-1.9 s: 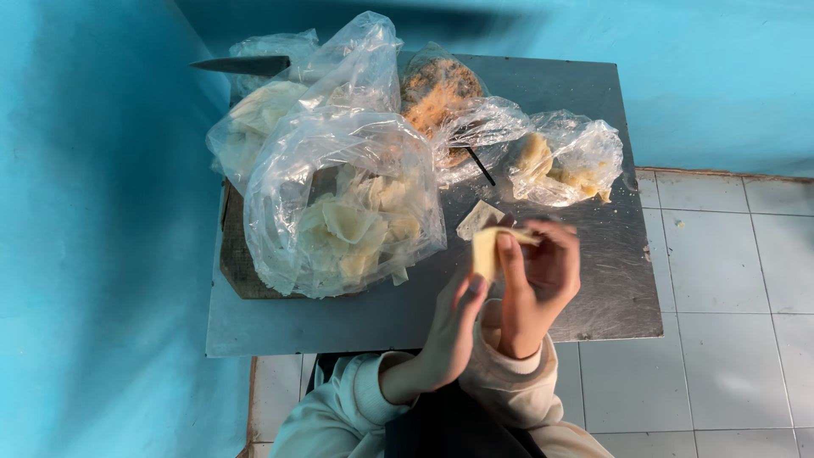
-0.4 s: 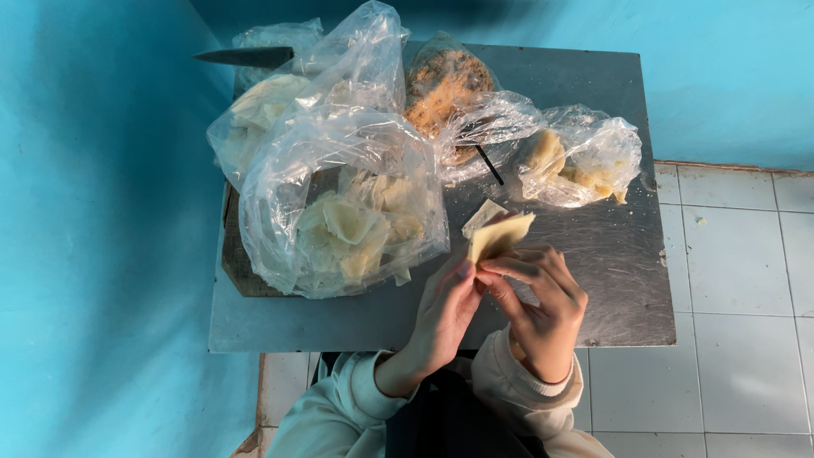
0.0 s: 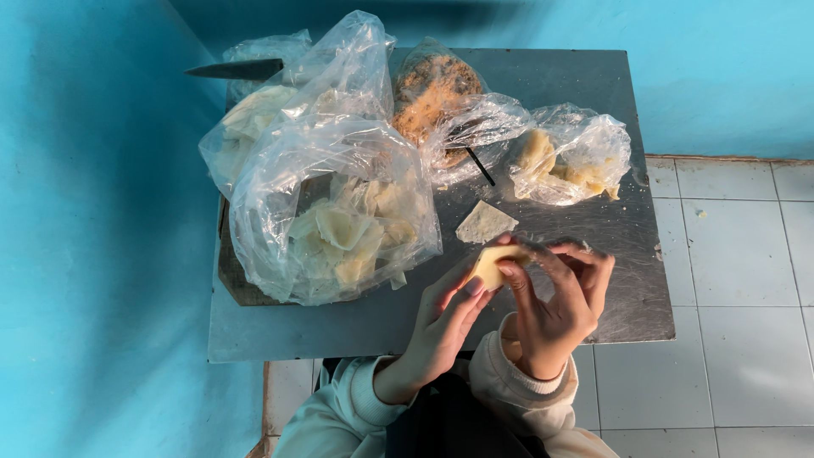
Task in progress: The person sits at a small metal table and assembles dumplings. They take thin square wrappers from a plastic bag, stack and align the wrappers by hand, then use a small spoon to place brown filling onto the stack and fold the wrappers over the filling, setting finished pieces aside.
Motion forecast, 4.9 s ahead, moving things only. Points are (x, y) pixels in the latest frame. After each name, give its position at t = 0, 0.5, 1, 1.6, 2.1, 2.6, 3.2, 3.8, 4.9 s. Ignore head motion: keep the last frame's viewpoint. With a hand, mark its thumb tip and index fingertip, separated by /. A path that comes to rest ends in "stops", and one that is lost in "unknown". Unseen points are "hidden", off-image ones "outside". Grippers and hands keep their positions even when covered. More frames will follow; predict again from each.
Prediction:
small stack of pale yellow wrappers: (493, 265) (497, 263) (498, 265) (498, 259) (494, 257) (476, 247) (465, 236) (454, 224) (442, 238)
small thin translucent wrapper: hidden hidden hidden hidden hidden hidden hidden (449, 277) (517, 310)
left hand: (481, 278)/(500, 242) (476, 271)/(498, 236) (473, 271)/(495, 238) (481, 269)/(500, 232) (480, 268)/(499, 231) (464, 260)/(480, 216) (448, 250)/(466, 197) (412, 246)/(457, 195) (420, 256)/(450, 207)
right hand: (498, 264)/(527, 247) (525, 262)/(562, 252) (531, 260)/(555, 253) (534, 251)/(550, 252) (528, 252)/(539, 257) (507, 255)/(517, 264) (499, 265)/(509, 265) (468, 316)/(478, 311) (579, 308)/(591, 306)

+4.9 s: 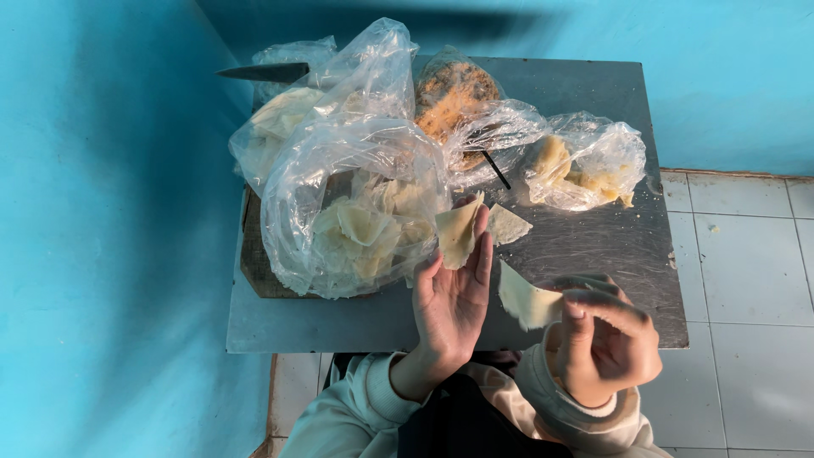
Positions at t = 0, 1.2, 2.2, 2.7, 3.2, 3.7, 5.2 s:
small stack of pale yellow wrappers: (458, 232) hidden hidden hidden hidden (524, 226) (507, 214)
small thin translucent wrapper: (525, 299) (537, 217) (521, 209) (520, 210) (522, 216) (515, 226) (515, 226)
left hand: (437, 246)/(466, 205) (536, 228)/(521, 226) (514, 200)/(497, 209) (513, 204)/(496, 212) (519, 214)/(499, 217) (498, 199)/(535, 202) (477, 225)/(505, 198)
right hand: (582, 299)/(593, 297) (582, 206)/(576, 191) (556, 204)/(555, 193) (554, 211)/(550, 197) (548, 225)/(548, 213) (580, 237)/(577, 209) (497, 244)/(506, 232)

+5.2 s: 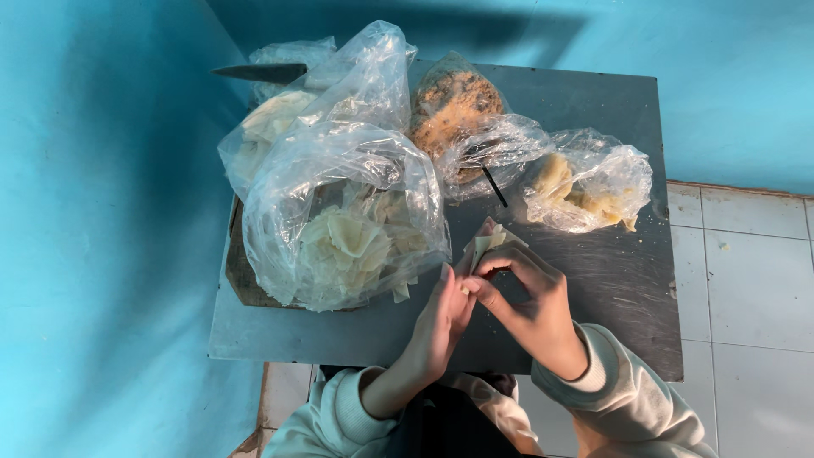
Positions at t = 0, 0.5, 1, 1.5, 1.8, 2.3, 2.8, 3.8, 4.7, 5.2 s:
small stack of pale yellow wrappers: (483, 251) (471, 250) (472, 260) (481, 269) (491, 288) (480, 297) (464, 311) (433, 338) hidden hidden
small thin translucent wrapper: hidden hidden (500, 270) (550, 290) (552, 288) (522, 285) (506, 289) (496, 264) hidden hidden
large clear plastic bag of wrappers: (346, 215) (346, 215) (346, 215) (346, 215) (346, 215) (346, 215) (346, 215) (346, 215) (345, 221) (330, 182)
left hand: (446, 265)/(484, 230) (454, 268)/(468, 233) (455, 264)/(477, 235) (463, 268)/(478, 256) (491, 293)/(510, 281) (516, 293)/(511, 282) (494, 285)/(481, 290) (459, 331)/(434, 335) (277, 291)/(245, 270) (283, 254)/(250, 208)
right hand: (471, 283)/(481, 270) (479, 271)/(479, 261) (516, 265)/(519, 259) (564, 279)/(562, 259) (569, 278)/(568, 262) (588, 249)/(572, 234) (521, 289)/(520, 282) (516, 269)/(517, 258) (335, 220)/(317, 206) (290, 130)/(279, 109)

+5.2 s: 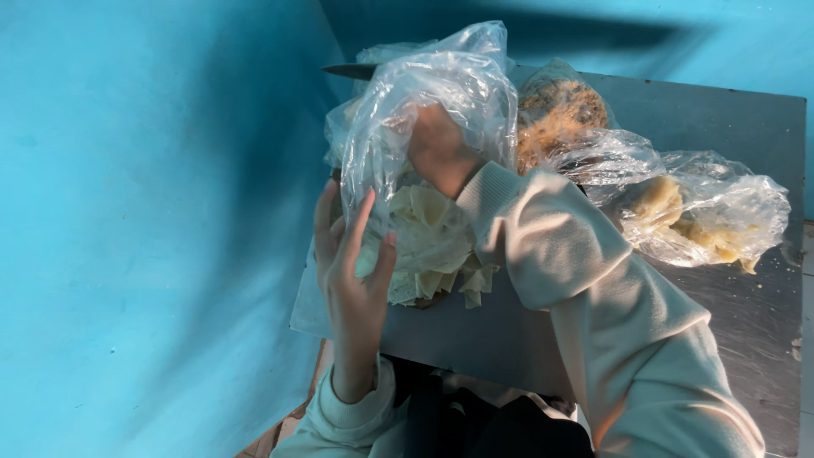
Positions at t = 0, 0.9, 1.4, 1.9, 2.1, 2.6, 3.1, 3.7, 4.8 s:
large clear plastic bag of wrappers: (426, 172) (419, 185) (417, 189) (421, 185) (421, 185) (419, 183) (418, 183) (417, 182) (413, 206)
left hand: (391, 234)/(372, 188) (365, 274)/(332, 214) (365, 277)/(330, 216) (367, 271)/(334, 209) (365, 268)/(331, 206) (362, 268)/(328, 207) (359, 269)/(326, 207) (358, 266)/(323, 204) (509, 240)/(587, 267)
right hand: (399, 119)/(391, 98) (431, 170)/(414, 155) (416, 164)/(399, 147) (485, 210)/(465, 191) (491, 215)/(471, 196) (468, 204)/(447, 184) (424, 175)/(402, 154) (409, 169)/(382, 149) (610, 333)/(588, 291)

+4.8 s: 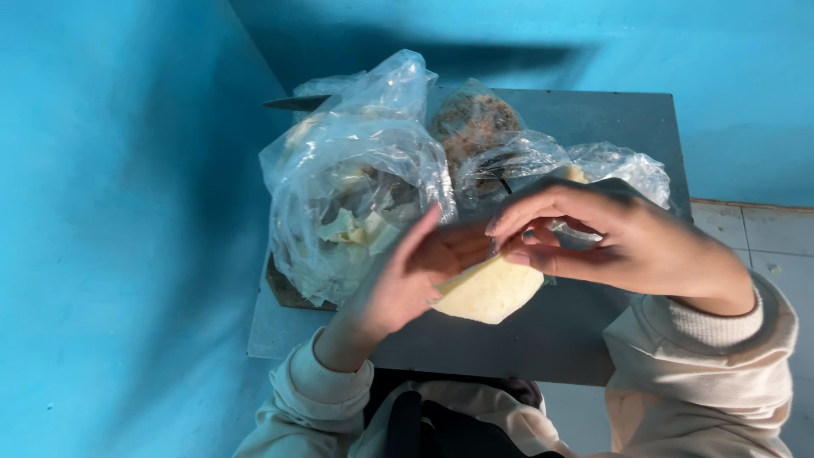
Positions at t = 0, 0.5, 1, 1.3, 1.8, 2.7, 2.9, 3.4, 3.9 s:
fan-shaped stack of yellow wrappers: (490, 288) (528, 221) (526, 201) (528, 196) (525, 207) (522, 204) (518, 208) (534, 225) (531, 221)
thin fan-shaped wrapper: hidden hidden hidden hidden hidden (541, 211) (556, 204) (597, 193) (556, 202)
left hand: (436, 203)/(508, 220) (481, 188)/(544, 198) (494, 201)/(522, 165) (499, 202)/(526, 169) (524, 203)/(532, 161) (517, 217)/(530, 197) (512, 213)/(529, 195) (517, 224)/(541, 204) (525, 205)/(542, 205)
right hand: (528, 264)/(502, 227) (562, 201)/(564, 181) (537, 221)/(535, 206) (525, 242)/(528, 219) (536, 230)/(525, 215) (557, 205)/(554, 192) (577, 191)/(568, 180) (622, 164)/(614, 159) (577, 216)/(562, 187)

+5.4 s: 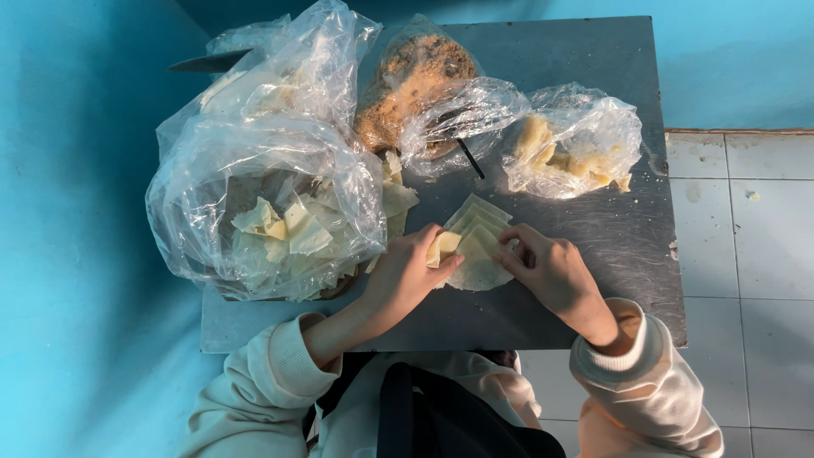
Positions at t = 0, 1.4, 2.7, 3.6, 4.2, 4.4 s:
fan-shaped stack of yellow wrappers: (443, 247) (470, 236) (396, 241) (409, 264) (424, 279) (438, 281)
thin fan-shaped wrapper: (481, 258) (469, 294) stops
thin fan-shaped wrapper: hidden hidden hidden (423, 266) (472, 247) (486, 246)
left hand: (463, 257)/(444, 241) (433, 222)/(475, 212) (345, 253)/(412, 224) (404, 293)/(418, 250) (405, 296)/(419, 238) (405, 297)/(441, 272)
right hand: (496, 258)/(504, 241) (525, 250)/(529, 226) (386, 292)/(388, 273) (441, 267)/(444, 257) (504, 226)/(503, 219) (528, 218)/(524, 214)

